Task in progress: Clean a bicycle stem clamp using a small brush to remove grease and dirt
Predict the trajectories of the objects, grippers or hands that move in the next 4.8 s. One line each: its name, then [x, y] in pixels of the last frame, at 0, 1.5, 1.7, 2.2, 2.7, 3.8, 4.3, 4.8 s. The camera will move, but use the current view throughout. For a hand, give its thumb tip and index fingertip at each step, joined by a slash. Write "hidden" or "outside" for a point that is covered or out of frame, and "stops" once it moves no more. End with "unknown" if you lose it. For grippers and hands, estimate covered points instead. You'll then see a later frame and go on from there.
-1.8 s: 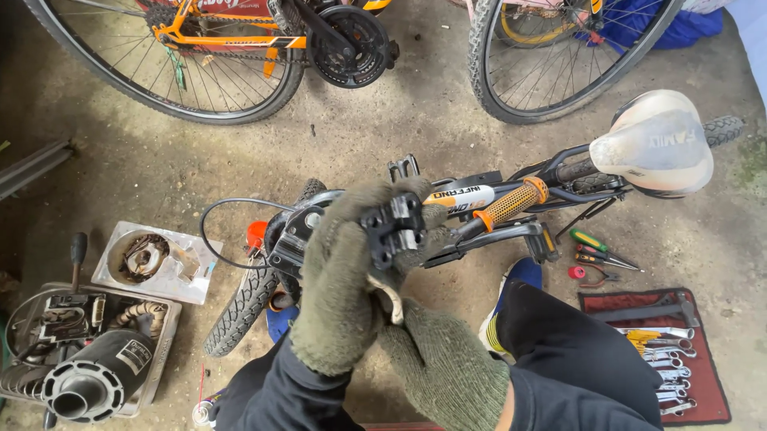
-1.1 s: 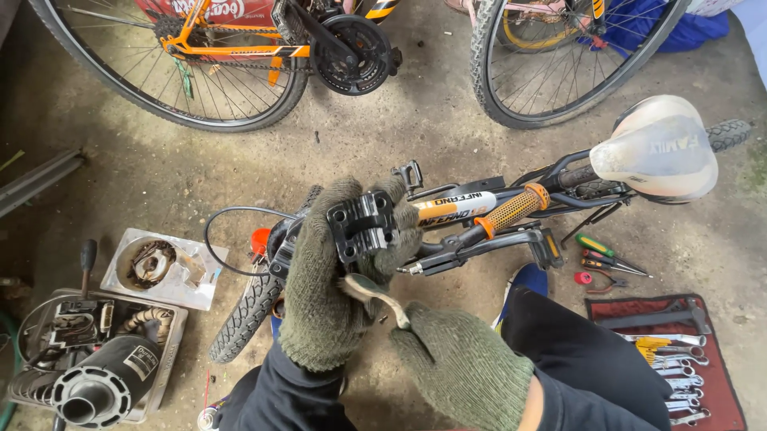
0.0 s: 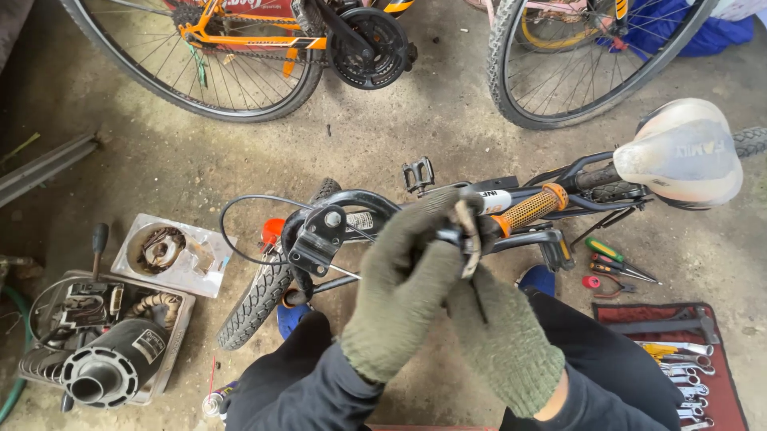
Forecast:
black metal stem clamp: [453, 237] [458, 247] [461, 251] [441, 227] [440, 229] [441, 236] [426, 222] [404, 208]
dirty old toothbrush: [475, 245] [470, 273] [477, 272] [467, 276] [476, 271] [492, 239] [469, 245] [455, 254]
left hand: [455, 257]/[459, 198] [438, 268]/[473, 208] [437, 263]/[468, 214] [423, 265]/[445, 199] [445, 269]/[440, 201] [434, 278]/[430, 207] [418, 234]/[427, 177] [373, 212]/[392, 179]
right hand: [435, 324]/[430, 309] [435, 340]/[428, 329] [439, 341]/[433, 325] [442, 319]/[429, 306] [456, 306]/[447, 292] [470, 283]/[471, 269] [453, 282]/[460, 264] [445, 297]/[450, 283]

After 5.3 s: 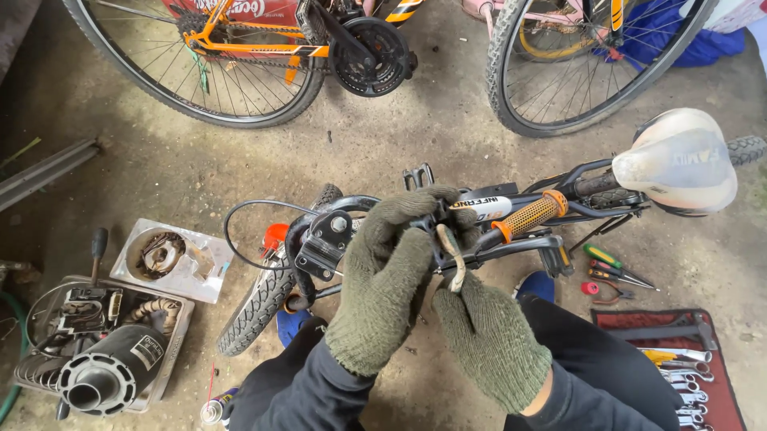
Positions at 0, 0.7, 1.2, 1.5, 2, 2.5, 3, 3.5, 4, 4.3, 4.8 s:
black metal stem clamp: [431, 230] [425, 219] [412, 213] [406, 211] [413, 218] [427, 230] [453, 247] [447, 238] [426, 223] [436, 230] [458, 245]
dirty old toothbrush: [459, 263] [458, 266] [454, 265] [458, 248] [456, 254] [461, 249] [477, 242] [465, 254] [442, 273] [451, 264] [530, 257]
left hand: [421, 241]/[426, 204] [407, 222]/[429, 186] [405, 223]/[415, 186] [380, 212]/[401, 180] [388, 224]/[402, 188] [402, 236]/[424, 199] [444, 255]/[446, 224] [451, 254]/[431, 194] [413, 238]/[400, 183] [436, 249]/[426, 187] [480, 290]/[441, 202]
right hand: [445, 307]/[446, 292] [441, 308]/[444, 297] [445, 302]/[452, 299] [450, 293]/[451, 274] [447, 294]/[447, 266] [448, 290]/[459, 271] [461, 292]/[456, 276] [445, 298]/[448, 292] [432, 323]/[431, 315] [433, 321]/[426, 308] [466, 292]/[470, 261]

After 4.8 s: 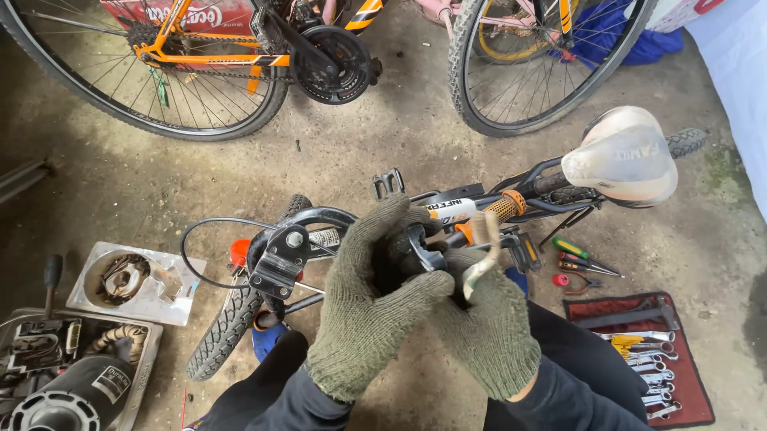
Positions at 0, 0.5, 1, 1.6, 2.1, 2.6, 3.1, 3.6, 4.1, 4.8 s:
black metal stem clamp: [422, 248] [448, 241] [403, 224] [411, 220] [409, 219] [415, 224] [416, 227] [400, 229] [398, 232] [409, 234]
dirty old toothbrush: [493, 255] [525, 216] [454, 240] [449, 248] [447, 242] [454, 241] [456, 248] [441, 266] [432, 274] [447, 268]
left hand: [443, 292]/[400, 207] [440, 270]/[432, 215] [390, 243]/[377, 206] [415, 256]/[395, 206] [417, 263]/[400, 215] [428, 267]/[407, 221] [425, 277]/[414, 236] [413, 274]/[394, 200] [401, 268]/[406, 209] [429, 285]/[401, 206]
right hand: [434, 294]/[437, 263] [465, 266]/[461, 242] [433, 282]/[432, 258] [430, 287]/[427, 256] [434, 283]/[444, 263] [437, 282]/[441, 245] [437, 300]/[433, 262] [414, 312]/[418, 296] [410, 320]/[408, 299] [423, 308]/[418, 284]

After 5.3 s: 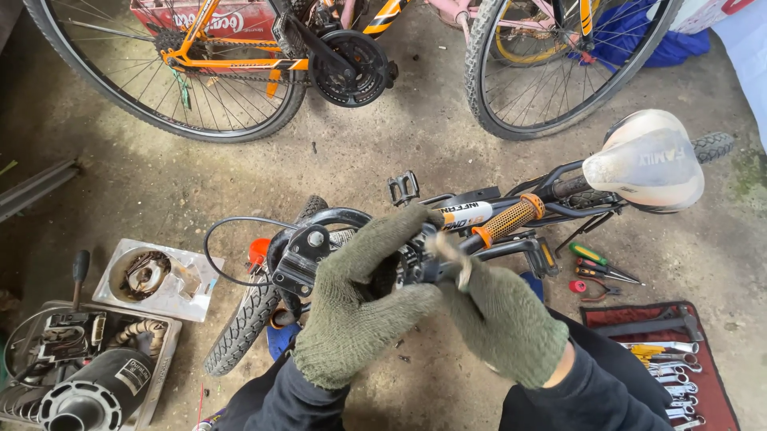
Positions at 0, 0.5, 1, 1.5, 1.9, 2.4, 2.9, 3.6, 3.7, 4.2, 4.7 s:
black metal stem clamp: [421, 256] [418, 260] [415, 260] [417, 258] [417, 258] [420, 269] [417, 266] [416, 261] [419, 258] [452, 279] [460, 286]
dirty old toothbrush: [464, 263] [462, 271] [463, 269] [461, 276] [454, 294] [464, 262] [453, 301] [462, 288] [473, 281] [500, 222] [492, 225]
left hand: [439, 307]/[421, 214] [439, 313]/[424, 218] [437, 312]/[421, 220] [436, 312]/[420, 215] [434, 310]/[420, 219] [445, 317]/[432, 226] [441, 321]/[429, 224] [441, 318]/[410, 215] [441, 315]/[408, 213] [470, 307]/[468, 233] [482, 330]/[482, 242]
right hand: [445, 295]/[439, 235] [443, 299]/[427, 247] [445, 294]/[435, 253] [439, 302]/[440, 252] [434, 315]/[425, 278] [444, 294]/[439, 269] [432, 317]/[421, 285] [445, 302]/[451, 296] [455, 280]/[441, 279] [476, 280]/[465, 275] [483, 278]/[462, 281]

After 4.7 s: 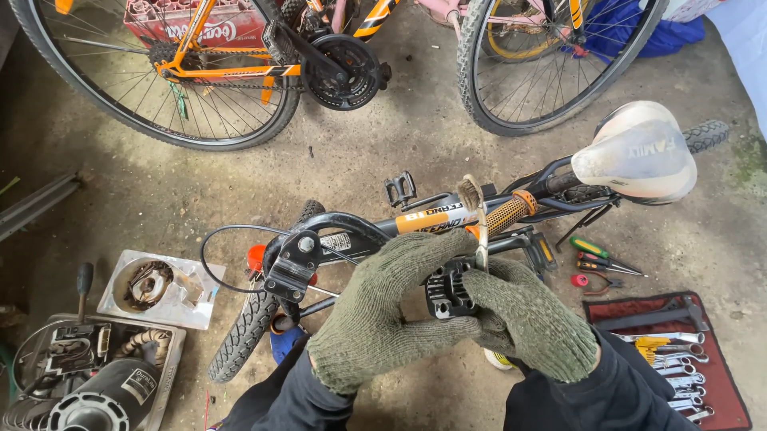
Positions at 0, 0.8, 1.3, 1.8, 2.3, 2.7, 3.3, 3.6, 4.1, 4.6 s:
black metal stem clamp: [451, 289] [398, 236] [396, 230] [401, 238] [404, 238] [400, 236] [398, 237] [396, 237] [381, 246] [383, 244]
dirty old toothbrush: [483, 226] [489, 230] [440, 267] [459, 247] [460, 235] [451, 269] [452, 263] [457, 246] [455, 263] [452, 263]
left hand: [470, 333]/[466, 245] [385, 257]/[377, 211] [377, 245]/[368, 227] [394, 261]/[375, 235] [399, 273]/[380, 241] [396, 273]/[375, 241] [400, 269]/[376, 246] [402, 277]/[376, 244] [376, 270]/[373, 196] [364, 260]/[375, 194]
right hand: [475, 279]/[455, 283] [465, 279]/[452, 282] [430, 315]/[419, 297] [441, 297]/[443, 267] [450, 294]/[435, 267] [443, 288]/[437, 271] [434, 298]/[421, 248] [446, 281]/[434, 278] [445, 298]/[439, 285] [442, 289]/[441, 290]

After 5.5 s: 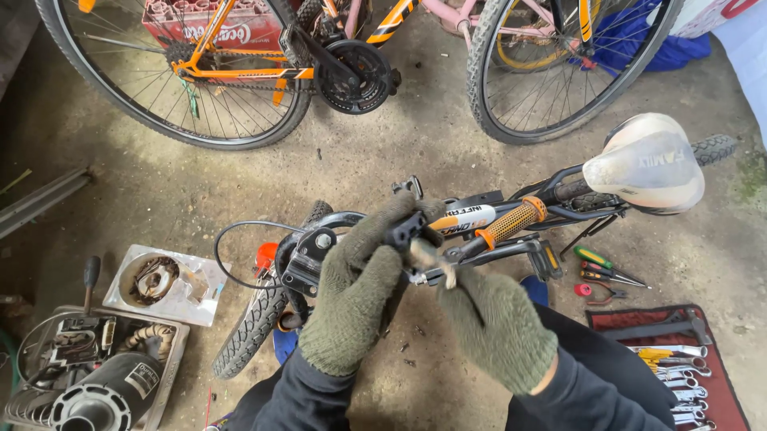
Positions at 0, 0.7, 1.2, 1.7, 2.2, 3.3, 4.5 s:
black metal stem clamp: [406, 231] [414, 242] [425, 259] [421, 269] [427, 270] [425, 263] [418, 251]
dirty old toothbrush: [446, 268] [455, 254] [465, 269] [477, 252] [472, 256] [477, 271] [463, 268]
left hand: [394, 257]/[410, 198] [445, 286]/[417, 195] [442, 301]/[436, 217] [447, 304]/[435, 217] [454, 309]/[440, 219] [455, 308]/[436, 223] [443, 295]/[432, 213]
right hand: [446, 293]/[444, 290] [447, 288]/[442, 267] [453, 306]/[450, 281] [473, 284]/[467, 276] [471, 277]/[469, 276] [466, 292]/[473, 288] [462, 305]/[462, 305]

